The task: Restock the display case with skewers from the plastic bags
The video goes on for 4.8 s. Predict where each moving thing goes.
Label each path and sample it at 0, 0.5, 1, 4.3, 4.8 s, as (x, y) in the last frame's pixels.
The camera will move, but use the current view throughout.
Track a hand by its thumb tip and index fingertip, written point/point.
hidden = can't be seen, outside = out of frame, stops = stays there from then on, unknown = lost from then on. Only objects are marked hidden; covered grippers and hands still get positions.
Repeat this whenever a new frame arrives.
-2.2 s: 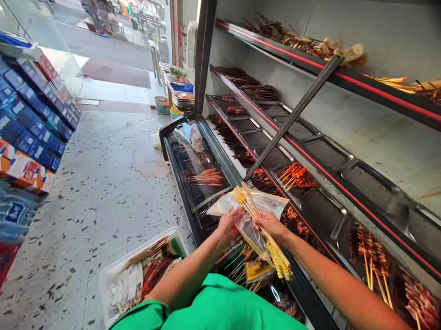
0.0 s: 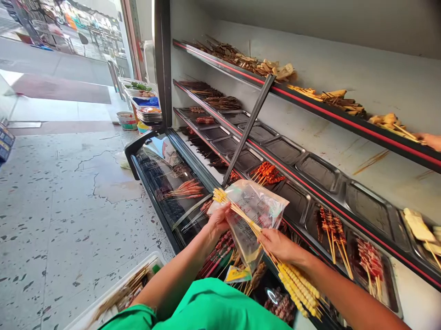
bunch of yellow corn skewers: (276, 258) (324, 228) (255, 215) (298, 76) (300, 77)
clear plastic pouch with yellow print: (249, 220) (251, 222) (262, 233) hidden hidden
left hand: (232, 203)/(235, 205) (234, 207)/(237, 208) (244, 206)/(247, 208) unknown
right hand: (257, 235)/(262, 244) (316, 212)/(312, 222) (261, 221)/(250, 216) (297, 92)/(308, 92) (309, 99)/(317, 100)

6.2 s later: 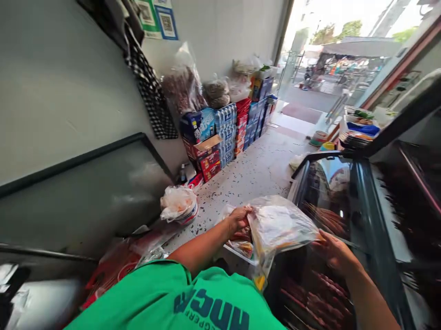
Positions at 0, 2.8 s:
right hand: (317, 234)/(314, 233) (222, 231)/(227, 236)

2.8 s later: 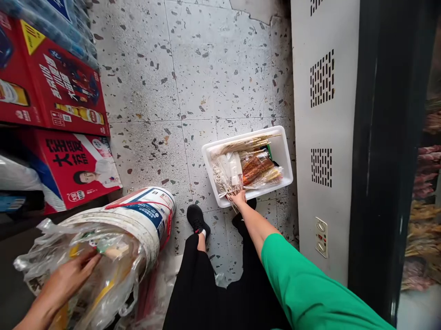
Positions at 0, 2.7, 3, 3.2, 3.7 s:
right hand: (230, 196)/(240, 192) (228, 195)/(229, 196) (229, 193)/(232, 192) (243, 189)/(240, 193) (243, 190)/(240, 191)

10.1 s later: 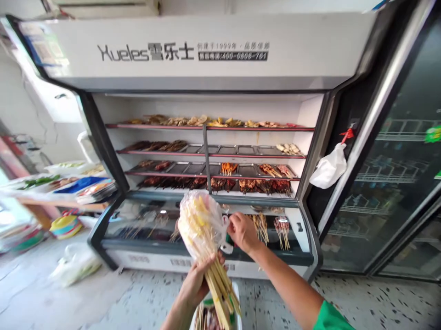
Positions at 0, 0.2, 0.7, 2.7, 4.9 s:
bundle of skewers in a thin plastic bag: (205, 237) (203, 241) (203, 242) (201, 244) (169, 247)
left hand: (217, 259)/(219, 259) (217, 257)/(219, 258) (212, 258)/(216, 259) (199, 279)/(207, 278) (179, 268)/(186, 264)
right hand: (232, 229)/(230, 230) (230, 227)/(231, 228) (236, 221)/(234, 223) (220, 249)/(221, 249) unknown

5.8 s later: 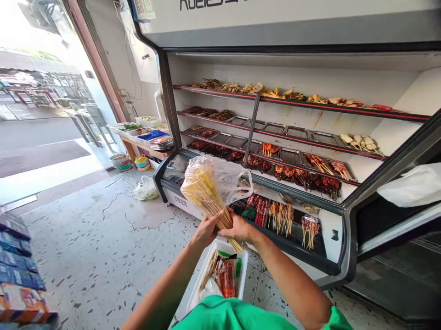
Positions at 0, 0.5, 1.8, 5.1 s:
bundle of skewers in a thin plastic bag: (209, 192) (198, 175) (178, 156) (192, 137)
left hand: (223, 213)/(229, 210) (191, 197)/(204, 198) (175, 160)/(179, 164) (191, 140)/(193, 141)
right hand: (217, 236)/(219, 216) (187, 212)/(197, 202) unknown

